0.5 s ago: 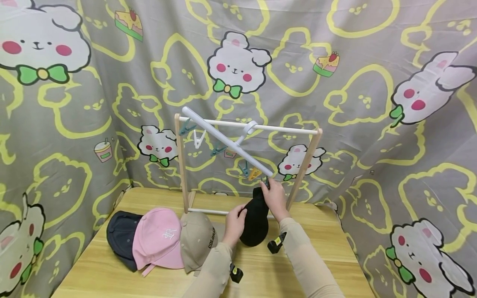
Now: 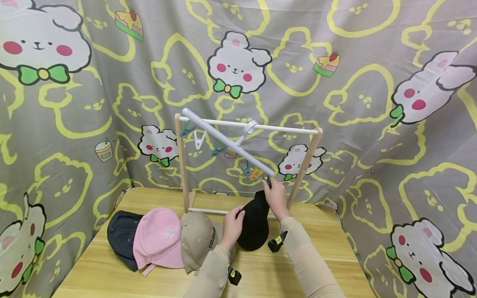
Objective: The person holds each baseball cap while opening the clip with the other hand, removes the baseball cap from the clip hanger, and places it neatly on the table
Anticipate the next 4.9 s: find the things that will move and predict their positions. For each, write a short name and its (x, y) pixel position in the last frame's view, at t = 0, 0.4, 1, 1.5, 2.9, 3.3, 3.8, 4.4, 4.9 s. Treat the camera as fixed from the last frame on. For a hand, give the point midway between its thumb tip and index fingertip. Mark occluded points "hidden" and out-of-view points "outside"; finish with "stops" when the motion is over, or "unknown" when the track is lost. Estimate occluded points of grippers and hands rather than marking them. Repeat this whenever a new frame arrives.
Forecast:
black baseball cap: (254, 224) (251, 226) (250, 227) (250, 229) (250, 232) (250, 233) (250, 234) stops
white clip hanger with colored pegs: (233, 147) (234, 147) (235, 148) (237, 148) (243, 149) stops
left hand: (245, 210) (244, 210) (244, 211) (243, 213) (242, 217) (242, 219) (242, 218) (241, 220) (239, 222)
right hand: (266, 185) (267, 184) (267, 185) (270, 183) (286, 174) (288, 172) (290, 175) (292, 186) (293, 196)

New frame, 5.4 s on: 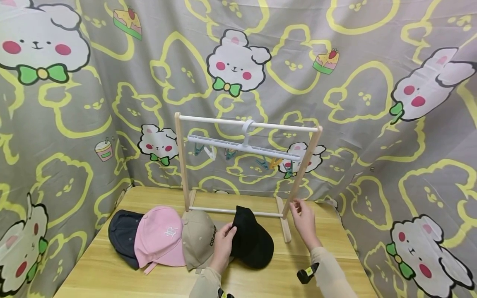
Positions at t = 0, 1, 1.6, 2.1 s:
left hand: (237, 227) (228, 234) (225, 238) (221, 239)
right hand: (293, 204) (298, 219) (297, 229) (295, 233)

